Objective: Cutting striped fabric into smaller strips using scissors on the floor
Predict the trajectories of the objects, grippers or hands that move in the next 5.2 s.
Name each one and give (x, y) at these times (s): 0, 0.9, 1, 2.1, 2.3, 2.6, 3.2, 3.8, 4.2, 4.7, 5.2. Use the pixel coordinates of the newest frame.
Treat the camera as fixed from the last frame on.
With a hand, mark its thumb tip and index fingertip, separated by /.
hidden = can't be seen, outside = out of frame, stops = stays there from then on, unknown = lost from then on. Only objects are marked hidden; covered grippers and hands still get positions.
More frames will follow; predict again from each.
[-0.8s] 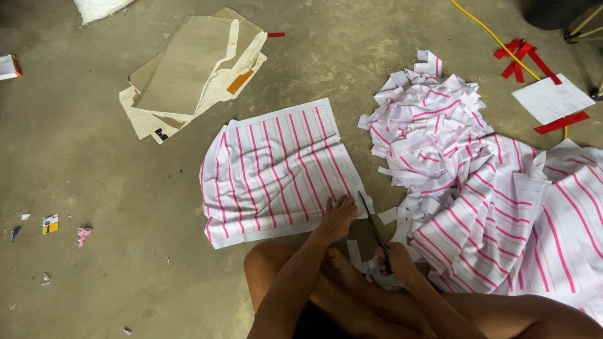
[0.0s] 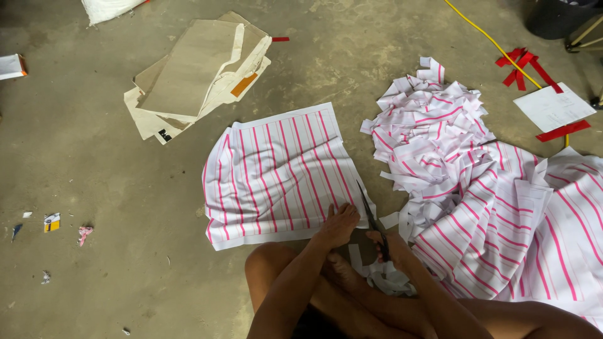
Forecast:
black scissors: (374, 224) (372, 221) (377, 225) (377, 189) (385, 188) (384, 214) (386, 248) (375, 230) (372, 229) (369, 219) (366, 209)
left hand: (352, 226)/(355, 221) (346, 223)/(351, 217) (347, 223)/(353, 208) (275, 208)/(273, 211) (272, 212)/(269, 215) (329, 217)/(316, 187) (334, 247)/(329, 197) stops
right hand: (363, 234)/(373, 244) (364, 230)/(372, 241) (371, 239)/(381, 250) (389, 218)/(392, 215) (397, 215)/(401, 215) (375, 232)/(383, 240) (380, 261)/(388, 275) (367, 242)/(377, 252) (367, 245)/(376, 253) (362, 232)/(372, 239) (359, 221)/(366, 231)

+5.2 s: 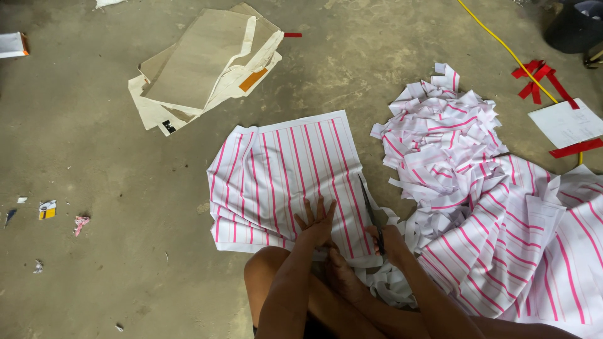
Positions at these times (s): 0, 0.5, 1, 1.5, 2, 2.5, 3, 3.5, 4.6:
black scissors: (372, 216) (380, 229) (374, 184) (407, 201) (384, 253) (378, 234) (378, 235) (376, 221) (372, 201)
left hand: (335, 253)/(332, 202) (334, 251)/(335, 201) (332, 229)/(332, 228) (340, 227)/(340, 219) (346, 246)/(332, 195) stops
right hand: (364, 228)/(371, 239) (375, 241)/(383, 255) (385, 208)/(386, 205) (412, 232)/(413, 234) (375, 266)/(384, 285) (367, 243)/(378, 258) (369, 248)/(375, 257) (368, 233)/(372, 243) (363, 211)/(368, 221)

